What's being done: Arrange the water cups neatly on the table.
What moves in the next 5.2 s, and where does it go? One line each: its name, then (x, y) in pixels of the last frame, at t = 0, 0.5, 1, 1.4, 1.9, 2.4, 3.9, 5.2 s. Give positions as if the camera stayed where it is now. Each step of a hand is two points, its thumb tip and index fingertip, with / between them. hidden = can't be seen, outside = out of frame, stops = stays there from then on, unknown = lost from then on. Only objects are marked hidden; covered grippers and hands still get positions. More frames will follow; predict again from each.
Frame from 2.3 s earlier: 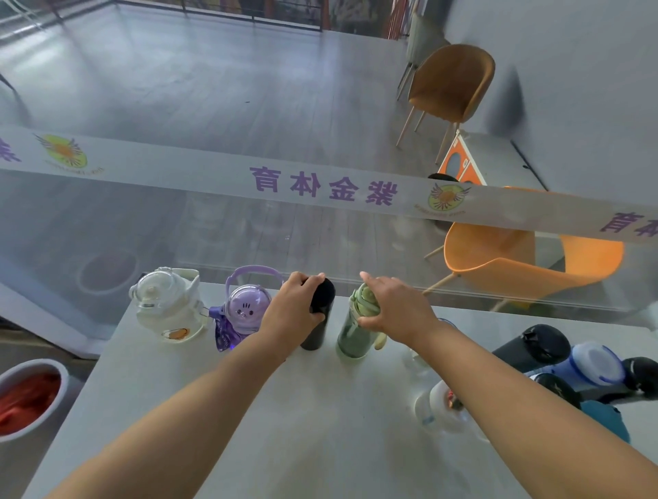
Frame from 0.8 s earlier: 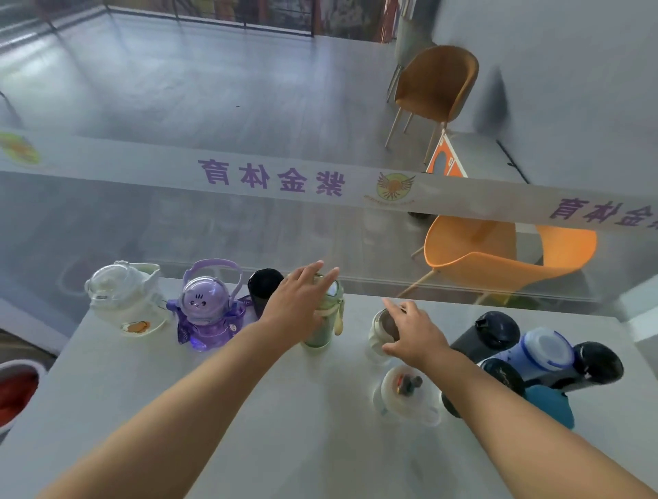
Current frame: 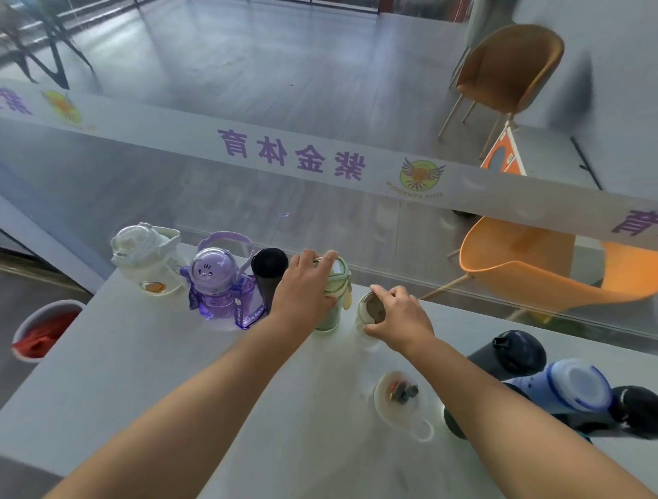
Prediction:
white cup with figurine lid and loop: (399, 399) (399, 399) (407, 404) (426, 354) (431, 349) (422, 332) (425, 330) (410, 326)
dark gray bottle with black flip lid: (509, 356) (509, 356) (509, 356) (509, 356) (509, 356) (509, 356) (490, 345) (530, 353)
pale blue bottle with blue-rimmed lid: (563, 388) (563, 388) (563, 388) (563, 388) (563, 388) (563, 388) (563, 388) (552, 366)
left hand: (332, 295)/(332, 251) (349, 322)/(353, 274) (405, 425)/(421, 376) (443, 381)/(431, 336) (433, 372)/(459, 331) (431, 363)/(433, 337) (428, 363)/(445, 329) (535, 358)/(534, 315)
right hand: (363, 322)/(374, 281) (407, 334)/(423, 302) (489, 369)/(484, 356) (513, 368)/(506, 358) (511, 359)/(506, 349) (521, 358)/(514, 349) (488, 338)/(508, 314) (575, 376)/(574, 330)

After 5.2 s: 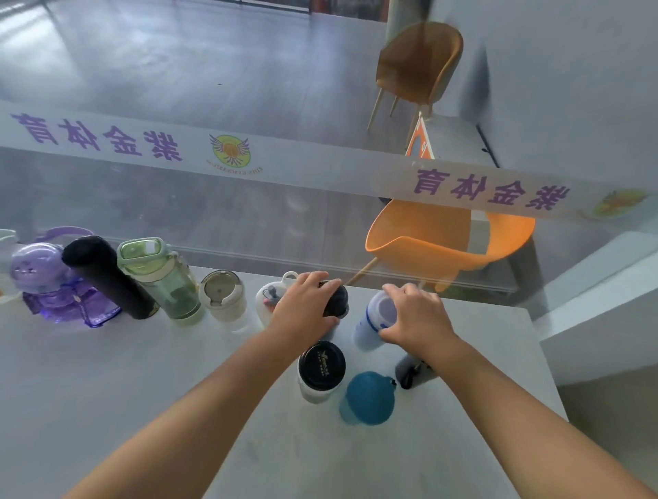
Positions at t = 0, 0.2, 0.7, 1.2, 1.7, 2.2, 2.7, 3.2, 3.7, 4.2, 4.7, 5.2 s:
pale blue bottle with blue-rimmed lid: (375, 320) (373, 317) (372, 317) (380, 320) (387, 313) (387, 312) (385, 313) (377, 316) stops
black bottle with wrist strap: (415, 370) (415, 370) (415, 370) (415, 370) (439, 344) (435, 318) (426, 323) (425, 325) (428, 321) stops
teal bottle with round lid: (367, 398) (367, 398) (367, 398) (367, 398) (367, 398) (367, 398) (367, 398) (367, 398) (367, 398) (391, 400) (473, 340) (472, 333)
gray tumbler with white band and black lid: (321, 371) (321, 371) (321, 371) (321, 371) (321, 371) (321, 371) (321, 371) (321, 371) (322, 370) (329, 372) (379, 367) (399, 370)
left hand: (339, 311)/(341, 273) (337, 311)/(343, 280) (334, 308)/(342, 279) (349, 309)/(352, 276) (389, 325)/(393, 280) (393, 321)/(393, 278) (392, 322)/(394, 278) (393, 325)/(392, 277) (351, 379)/(347, 338) (344, 394)/(348, 345) (410, 385)/(407, 338) (443, 388)/(434, 342)
right hand: (379, 324)/(384, 283) (375, 319)/(377, 275) (369, 320)/(373, 274) (413, 326)/(425, 288) (429, 348)/(433, 319) (441, 295)/(428, 282) (429, 330)/(423, 284) (430, 333)/(423, 282) (401, 364)/(402, 329) (400, 426)/(395, 368) (481, 352)/(485, 308) (474, 342)/(475, 297)

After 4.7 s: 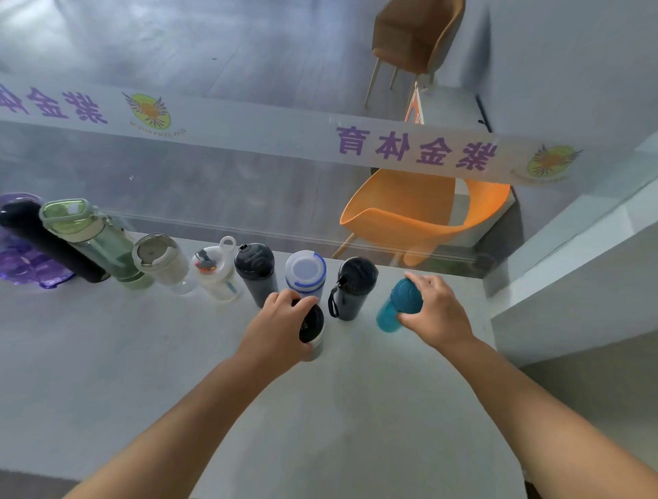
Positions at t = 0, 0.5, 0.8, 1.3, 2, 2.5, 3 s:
teal bottle with round lid: (400, 303) (399, 296) (407, 297) (407, 297) (407, 297) (416, 297) (419, 296)
gray tumbler with white band and black lid: (311, 329) (331, 333) (353, 339) (359, 344) (449, 323) (448, 305) (452, 303)
left hand: (313, 341)/(317, 296) (345, 344)/(344, 301) (369, 354)/(369, 303) (342, 358)/(353, 304) (411, 296)/(414, 267) (417, 300)/(417, 269) (424, 300)/(418, 269)
right hand: (397, 313)/(407, 270) (396, 304)/(402, 260) (402, 316)/(417, 263) (360, 364)/(365, 312) (456, 331)/(472, 289) (457, 306)/(473, 267) (462, 306)/(474, 265)

